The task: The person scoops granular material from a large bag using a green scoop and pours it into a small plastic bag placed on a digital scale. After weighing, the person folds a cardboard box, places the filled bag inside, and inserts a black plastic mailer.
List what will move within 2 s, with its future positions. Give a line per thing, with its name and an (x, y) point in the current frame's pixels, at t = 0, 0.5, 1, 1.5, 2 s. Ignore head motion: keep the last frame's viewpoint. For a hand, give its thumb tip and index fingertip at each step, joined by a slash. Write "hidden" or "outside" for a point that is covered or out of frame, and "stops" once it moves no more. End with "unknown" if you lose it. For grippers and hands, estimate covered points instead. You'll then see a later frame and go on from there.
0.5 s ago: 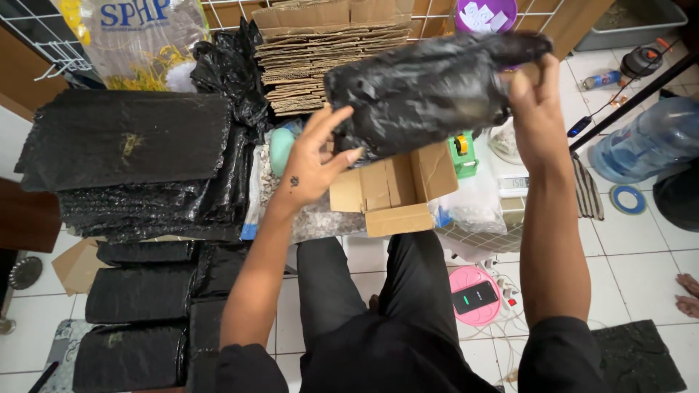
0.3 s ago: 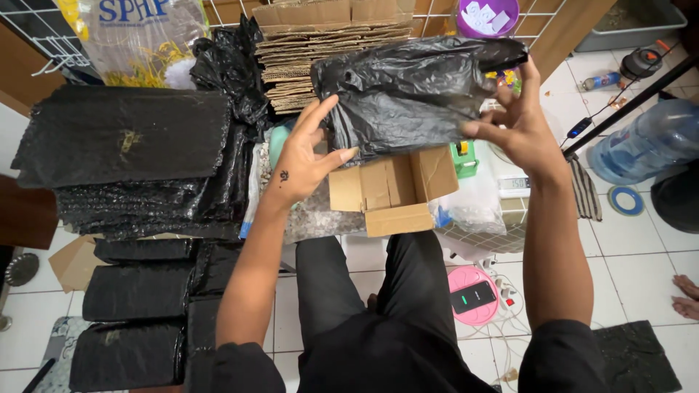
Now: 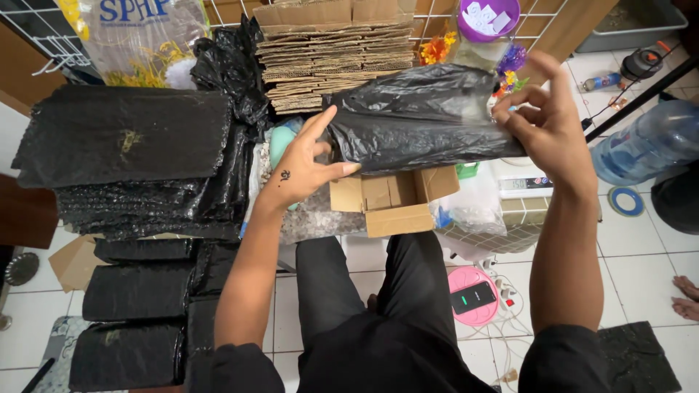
black plastic mailer bag: (417, 120) (416, 127) (412, 139) (417, 138) (428, 97)
left hand: (349, 170)/(337, 112) (378, 149)/(363, 111) (382, 185)/(360, 117) (363, 123)/(349, 112) (362, 92)/(348, 56)
right hand: (500, 116)/(528, 54) (430, 105)/(438, 75) (404, 151)/(416, 101) (429, 106)/(431, 83) (470, 63)/(472, 40)

